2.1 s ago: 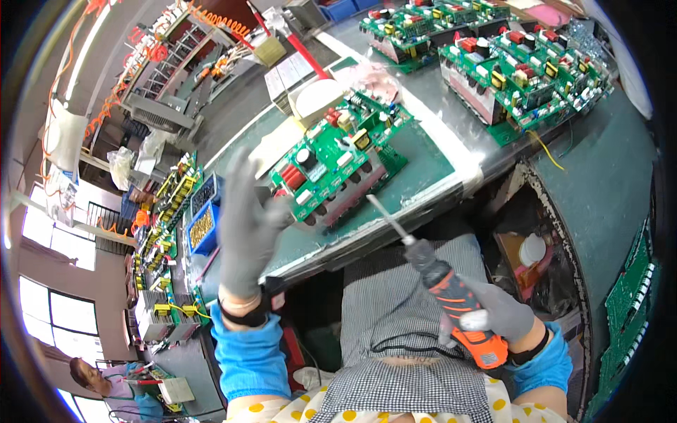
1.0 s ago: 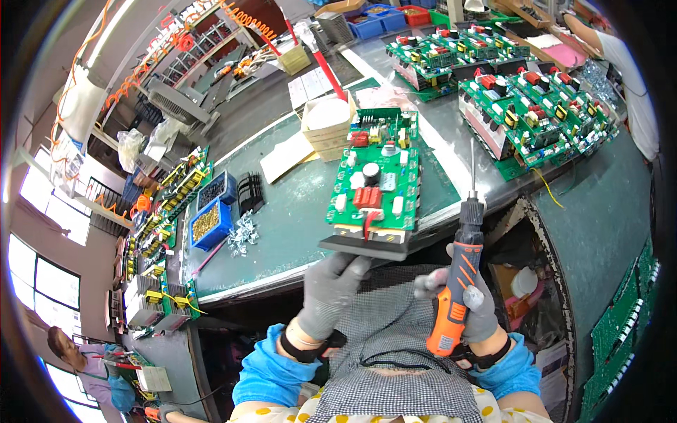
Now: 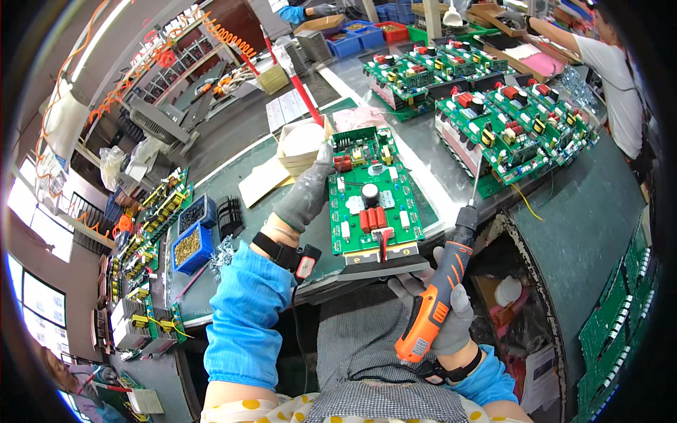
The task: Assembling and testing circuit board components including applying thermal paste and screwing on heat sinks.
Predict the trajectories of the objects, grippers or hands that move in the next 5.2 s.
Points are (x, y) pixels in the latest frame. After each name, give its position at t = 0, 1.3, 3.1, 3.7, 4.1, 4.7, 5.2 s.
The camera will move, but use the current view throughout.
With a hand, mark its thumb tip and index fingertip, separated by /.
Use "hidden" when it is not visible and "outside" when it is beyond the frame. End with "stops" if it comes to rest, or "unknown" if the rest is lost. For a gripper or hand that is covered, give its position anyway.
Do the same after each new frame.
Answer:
orange and black electric screwdriver: (442, 286) (423, 204) (421, 294) (414, 295) (419, 297) (427, 306) (394, 312)
green circuit board assembly: (372, 201) (305, 221) (322, 214) (321, 209) (325, 207) (308, 217) (308, 217)
left hand: (326, 146)/(343, 152) (301, 307)/(295, 284) (311, 254)/(309, 183) (352, 230)/(317, 190) (347, 226)/(312, 193) (209, 261)/(207, 253) (212, 248)/(212, 246)
right hand: (465, 289)/(437, 248) (433, 180)/(408, 176) (421, 299)/(411, 275) (414, 305)/(403, 281) (417, 311)/(408, 288) (434, 323)/(412, 300) (397, 334)/(380, 298)

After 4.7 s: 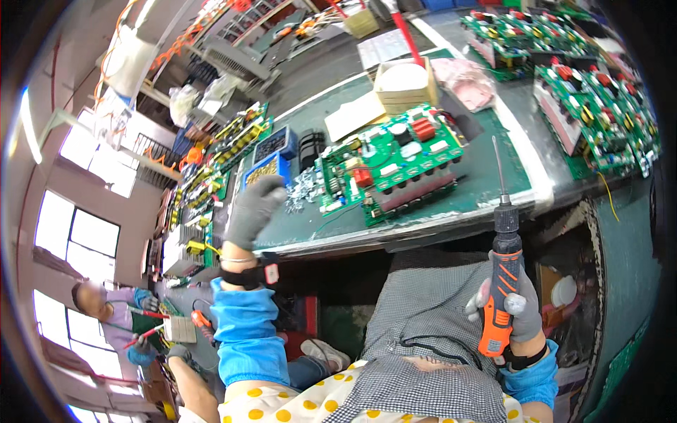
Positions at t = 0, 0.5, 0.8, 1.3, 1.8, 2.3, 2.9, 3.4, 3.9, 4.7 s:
orange and black electric screwdriver: (505, 277) (473, 275) (423, 284) (437, 293) (462, 304) (484, 297) (502, 290) (505, 292) (505, 282) (475, 286)
green circuit board assembly: (394, 164) (394, 164) (394, 164) (394, 164) (394, 164) (394, 164) (385, 157) (415, 156) (420, 156) (420, 150)
left hand: (285, 191)/(284, 182) (290, 178)/(290, 176) (286, 168)/(300, 161) (334, 171)/(346, 167) (383, 176)/(383, 173) (407, 167)/(401, 147) (381, 216)/(381, 220) (422, 251)/(406, 215) (413, 191)/(421, 113) (414, 181)/(424, 116)
right hand: (509, 296)/(491, 267) (472, 300)/(460, 258) (422, 319)/(413, 267) (438, 322)/(418, 287) (464, 328)/(442, 293) (499, 313)/(464, 288) (516, 303)/(482, 272) (516, 308)/(485, 277) (519, 301)/(485, 274) (479, 301)/(456, 275)

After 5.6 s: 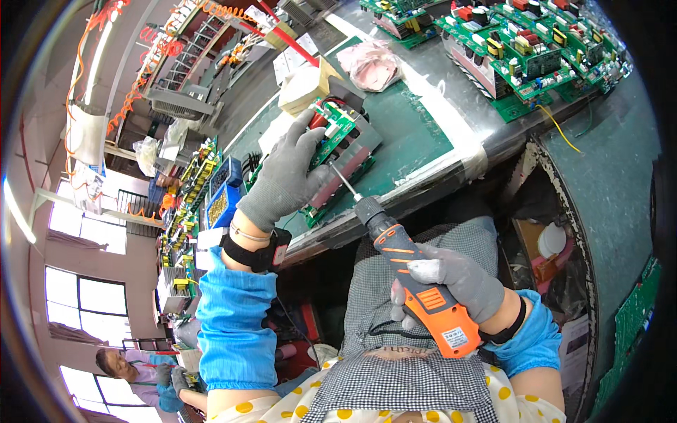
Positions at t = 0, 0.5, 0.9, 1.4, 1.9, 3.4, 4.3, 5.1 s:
orange and black electric screwdriver: (413, 271) (413, 274) (418, 275) (417, 272) (438, 263) (617, 244) stops
green circuit board assembly: (328, 150) (330, 151) (330, 147) (327, 148) (326, 147) (308, 166) stops
green circuit board assembly: (495, 58) (495, 58) (495, 58) (495, 58) (495, 58) (495, 58) (495, 58) (542, 46)
green circuit board assembly: (547, 44) (547, 44) (547, 44) (547, 44) (547, 44) (547, 44) (547, 44) (575, 49)
left hand: (320, 170)/(322, 130) (323, 169)/(322, 131) (326, 168)/(323, 132) (328, 169)/(324, 133) (334, 166)/(327, 130) (275, 220)/(269, 205) (440, 78)/(448, 79) (512, 67)/(518, 77)
right hand: (412, 268)/(394, 264) (415, 270)/(392, 269) (414, 272)/(391, 265) (401, 281)/(392, 264) (428, 248)/(405, 251) (625, 206)/(646, 162) (534, 15)/outside (581, 55)/(577, 32)

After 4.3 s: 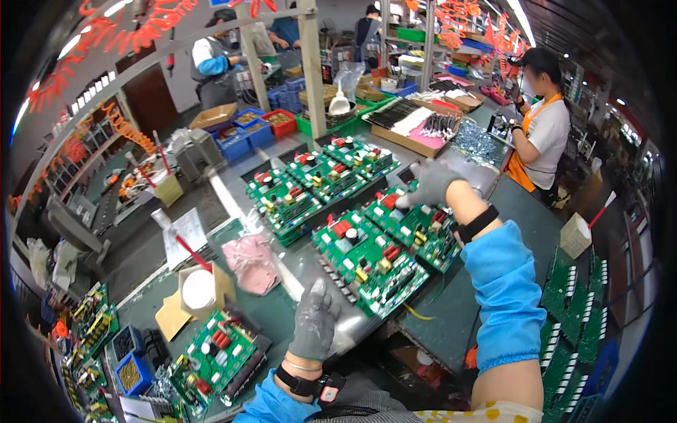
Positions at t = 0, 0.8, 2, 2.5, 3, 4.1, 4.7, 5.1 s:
green circuit board assembly: (215, 362) (215, 362) (215, 362) (215, 362) (228, 361) (394, 229) (414, 233) (401, 230)
green circuit board assembly: (368, 264) (401, 236) (453, 181) stops
green circuit board assembly: (416, 229) (432, 214) (463, 171) (470, 160) stops
green circuit board assembly: (444, 206) (462, 192) (473, 151) (481, 149) stops
left hand: (314, 287)/(320, 284) (372, 260)/(377, 260) (427, 249)/(430, 256) (274, 324)/(289, 301) (190, 391)/(194, 384) (382, 288)/(387, 283) (423, 243)/(401, 237) (423, 234)/(417, 239)
right hand: (399, 206)/(419, 167) (437, 218)/(438, 188) (479, 168)/(478, 151) (322, 287)/(298, 270) (263, 316)/(270, 312) (394, 233)/(397, 218) (429, 237)/(430, 220) (420, 234)/(420, 216)

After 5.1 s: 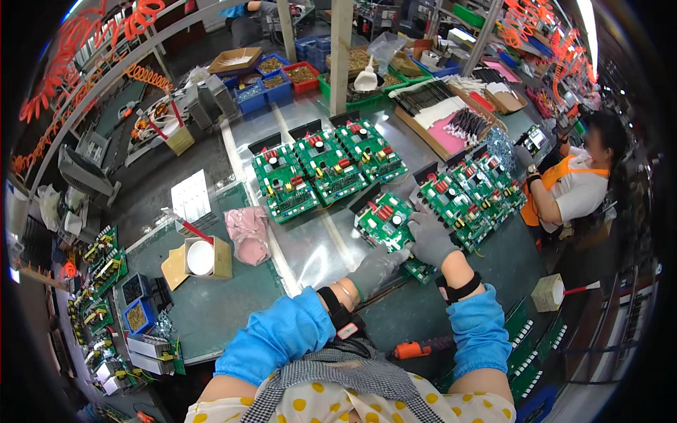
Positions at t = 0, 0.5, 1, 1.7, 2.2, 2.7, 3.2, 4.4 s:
green circuit board assembly: (394, 228) (416, 225) (405, 245) (401, 253) stops
circuit board with two silver heat sinks: (153, 354) (153, 354) (153, 354) (153, 354) (152, 352) (153, 350) (175, 345) (216, 319)
left hand: (406, 254)/(401, 250) (417, 254)/(416, 246) (291, 305)/(296, 288) (140, 374)/(133, 366) (127, 352)/(128, 349) (129, 348)/(134, 350) (154, 360)/(153, 349) (179, 318)/(157, 309)
right hand: (406, 246)/(412, 228) (424, 241)/(427, 222) (400, 225)/(393, 207) (188, 366)/(187, 354) (166, 352)/(166, 345) (156, 343)/(157, 340) (187, 333)/(186, 319) (250, 307)/(245, 296)

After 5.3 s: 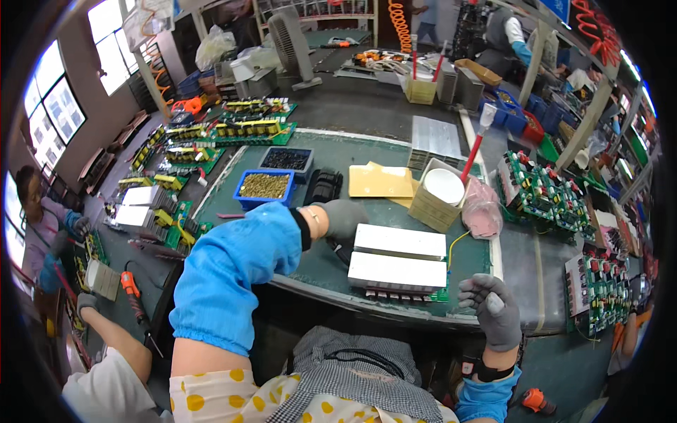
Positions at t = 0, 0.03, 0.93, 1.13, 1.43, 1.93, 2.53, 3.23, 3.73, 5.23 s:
circuit board with two silver heat sinks: (398, 262) (397, 261) (396, 262) (396, 262) (394, 262) (398, 259) (397, 260) (404, 263) (403, 266) (391, 233)
red-handled paste brush: (474, 152) (474, 152) (468, 144) (478, 140) (513, 153) (510, 188) (468, 211) (471, 235) (493, 244) (440, 194)
left hand: (357, 241)/(356, 233) (355, 240)/(353, 232) (341, 285)/(341, 222) (341, 287)/(342, 228) (343, 290)/(344, 234) (347, 294)/(350, 229) (352, 298)/(352, 234) (359, 298)/(349, 246) (361, 305)/(351, 245) (355, 249)/(350, 262)
right hand: (492, 297)/(475, 276) (493, 296)/(476, 275) (445, 173)/(453, 154) (455, 171)/(465, 144) (506, 159)/(524, 133) (495, 171)/(487, 170) (450, 202)/(452, 195) (453, 221)/(457, 207) (477, 240)/(483, 216) (385, 208)/(394, 198)

